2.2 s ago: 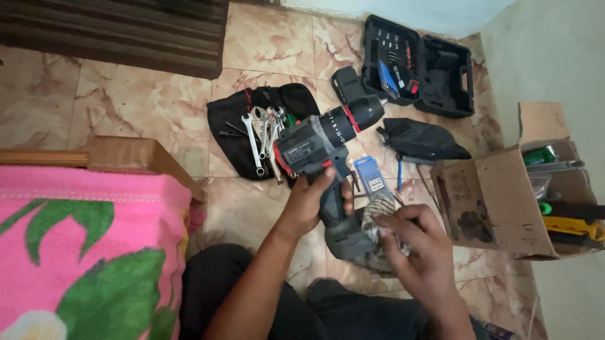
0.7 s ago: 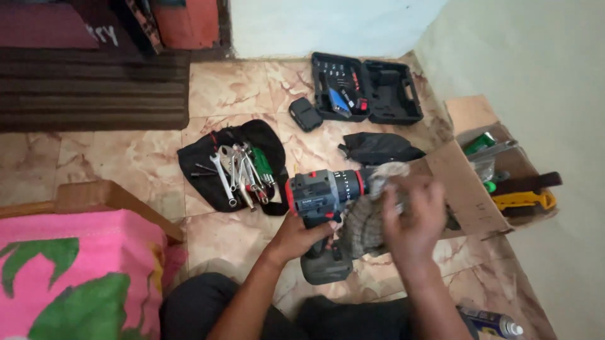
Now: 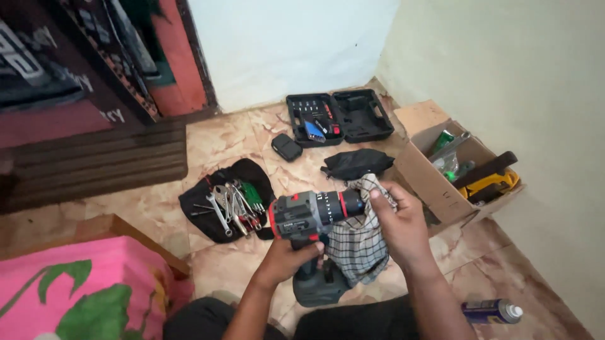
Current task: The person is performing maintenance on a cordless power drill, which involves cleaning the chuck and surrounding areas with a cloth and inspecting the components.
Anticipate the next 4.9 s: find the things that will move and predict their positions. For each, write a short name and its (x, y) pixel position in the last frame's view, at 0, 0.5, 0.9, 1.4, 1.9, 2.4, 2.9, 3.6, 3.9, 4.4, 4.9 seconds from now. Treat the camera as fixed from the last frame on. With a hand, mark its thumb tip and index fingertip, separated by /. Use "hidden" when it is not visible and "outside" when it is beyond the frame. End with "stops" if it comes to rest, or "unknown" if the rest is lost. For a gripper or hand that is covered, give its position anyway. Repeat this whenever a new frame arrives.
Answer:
grey and red cordless drill: (308, 229) (302, 217) (302, 218) (306, 224) (297, 229) (286, 230) (298, 235) (298, 233) (304, 232) (308, 231) (308, 229)
checkered cloth: (359, 240) (355, 224) (355, 224) (382, 206) (387, 231) (380, 225) (382, 237) (395, 236) (400, 238) (394, 234) (392, 233)
left hand: (322, 244)/(320, 254) (318, 235)/(317, 244) (318, 235)/(318, 241) (323, 239)/(323, 242) (315, 250)/(312, 254) (305, 248)/(305, 259) (311, 257)/(306, 245) (315, 255)/(313, 262) (320, 254)/(319, 254) (324, 256)/(323, 262) (328, 253)/(326, 251)
right hand: (373, 190)/(365, 190) (366, 180)/(357, 166) (371, 192)/(369, 181) (387, 199)/(380, 190) (395, 206)/(393, 194) (381, 196)/(375, 193) (376, 202)/(377, 205) (385, 208)/(388, 202) (392, 215)/(398, 208) (392, 213)/(398, 205) (389, 208)/(394, 201)

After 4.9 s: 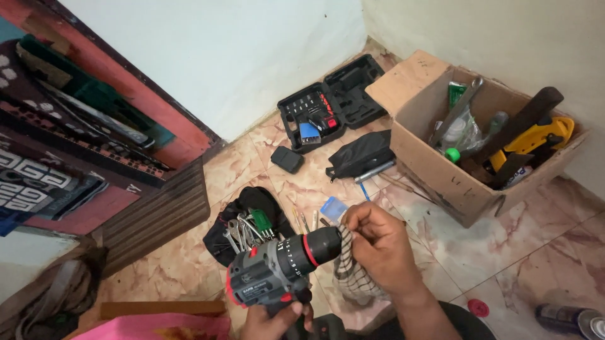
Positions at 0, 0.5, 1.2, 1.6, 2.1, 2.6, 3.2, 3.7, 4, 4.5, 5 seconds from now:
grey and red cordless drill: (279, 274) (281, 269) (277, 270) (276, 272) (274, 273) (270, 278) (272, 283) (269, 284) stops
checkered cloth: (354, 274) (342, 268) (334, 271) (335, 273) (336, 274) (336, 273) (340, 278) (341, 284) (339, 283) (339, 281) (342, 287)
left hand: (299, 301)/(310, 289) (289, 299)/(309, 292) (287, 302)/(306, 293) (289, 301)/(307, 293) (293, 301)/(306, 291) (294, 300)/(302, 288) (296, 305)/(294, 304) (289, 307)/(295, 294) (288, 308)/(297, 294) (291, 308)/(297, 298) (282, 309)/(297, 300)
right hand: (352, 238)/(350, 232) (337, 236)/(326, 230) (335, 238)/(329, 228) (336, 237)/(329, 228) (338, 233)/(331, 225) (337, 230)/(327, 222) (340, 237)/(336, 235) (334, 242)/(334, 237) (333, 241)/(331, 235) (335, 236)/(332, 233) (337, 249)/(331, 239)

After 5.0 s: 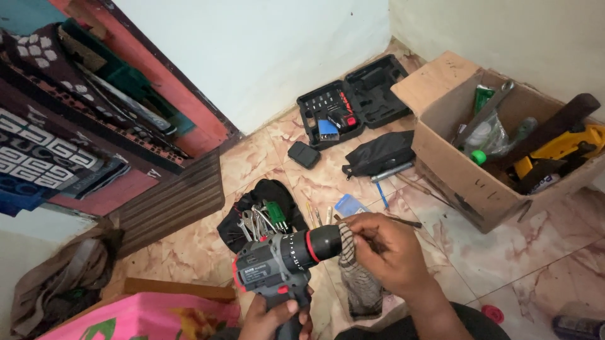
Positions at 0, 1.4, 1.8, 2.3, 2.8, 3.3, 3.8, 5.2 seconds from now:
grey and red cordless drill: (282, 268) (299, 299) (295, 306) (286, 308) (275, 306) (281, 282) (283, 277) (277, 279)
checkered cloth: (359, 278) (373, 283) (374, 288) (371, 291) (367, 290) (363, 281) (355, 277) (354, 279)
left hand: (296, 296)/(310, 289) (285, 297)/(292, 272) (277, 295)/(283, 269) (268, 291)/(277, 267) (329, 239)/(318, 214) (306, 303)/(304, 312) (307, 302)/(314, 285) (302, 301)/(305, 288)
right hand: (356, 240)/(351, 230) (354, 239)/(350, 240) (354, 252)/(349, 250) (347, 252)/(340, 252) (350, 253)/(345, 251) (353, 238)/(355, 234) (348, 231)/(347, 228) (348, 236)/(340, 232)

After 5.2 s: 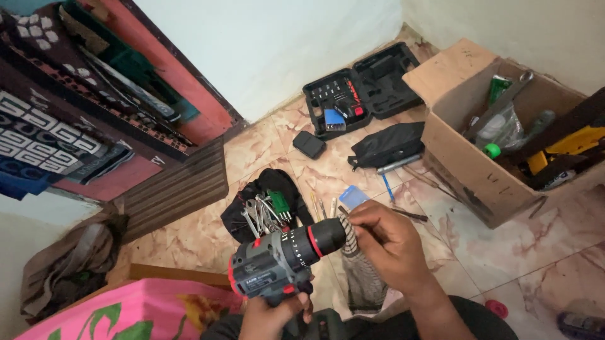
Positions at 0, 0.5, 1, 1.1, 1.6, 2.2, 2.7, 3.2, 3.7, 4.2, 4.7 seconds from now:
grey and red cordless drill: (282, 268) (299, 292) (300, 292) (299, 291) (285, 275) (286, 269) (286, 268) (327, 278) (320, 277) (316, 278) (309, 275)
checkered cloth: (361, 272) (373, 279) (373, 280) (373, 280) (365, 279) (369, 276) (366, 271) (365, 295) (365, 294) (337, 247) (328, 235)
left hand: (306, 292)/(310, 279) (304, 292)/(305, 265) (292, 275)/(294, 259) (290, 277)/(293, 259) (307, 299)/(304, 293) (311, 294)/(312, 290) (312, 291)/(311, 299) (331, 287)/(325, 248) (327, 280)/(313, 237) (308, 267)/(306, 238) (318, 270)/(301, 234)
right hand: (356, 229)/(349, 224) (359, 233)/(356, 232) (348, 228)/(349, 235) (347, 225)/(348, 235) (353, 231)/(350, 228) (358, 224)/(352, 225) (358, 216)/(355, 218) (362, 209)/(337, 207) (349, 221)/(350, 217) (341, 248)/(329, 242) (339, 246)/(326, 232)

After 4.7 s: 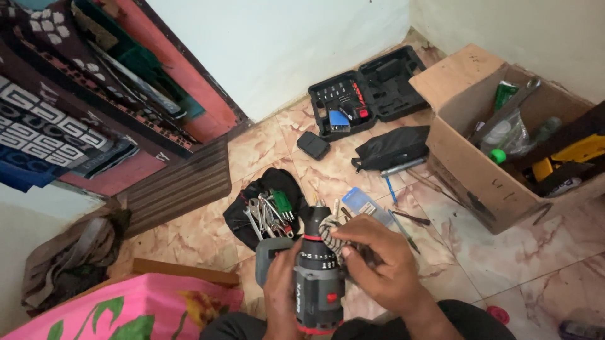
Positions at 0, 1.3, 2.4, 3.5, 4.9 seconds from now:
grey and red cordless drill: (313, 276) (289, 265) (314, 265) (317, 273) (296, 278)
checkered cloth: (335, 236) (336, 250) (354, 270) (348, 240) (352, 285)
left hand: (322, 270)/(306, 235) (298, 287)/(339, 291) (291, 283)/(328, 331) (318, 279)/(300, 233) (335, 303)/(338, 284)
right hand: (345, 247)/(333, 232) (350, 250)/(350, 242) (359, 235)/(367, 225) (359, 240)/(358, 227) (335, 247)/(341, 238)

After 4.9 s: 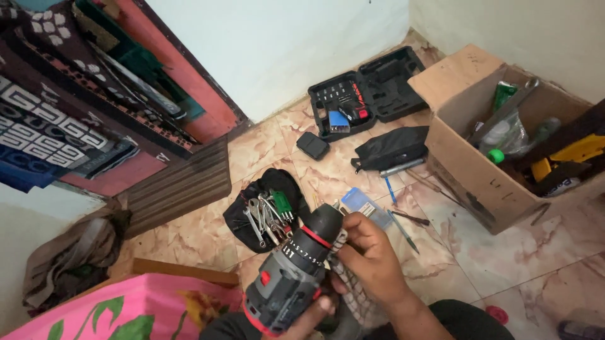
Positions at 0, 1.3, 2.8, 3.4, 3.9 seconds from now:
grey and red cordless drill: (293, 276) (294, 270) (345, 220) (356, 163) (355, 172)
checkered cloth: (350, 283) (372, 292) (385, 283) stops
left hand: (332, 301)/(335, 282) (313, 297)/(294, 236) (343, 243)/(327, 200) (322, 224)/(303, 201) (319, 223)/(303, 202)
right hand: (332, 245)/(338, 236) (340, 250)/(328, 240) (349, 223)/(354, 217) (364, 158)/(369, 156) (364, 169)/(365, 167)

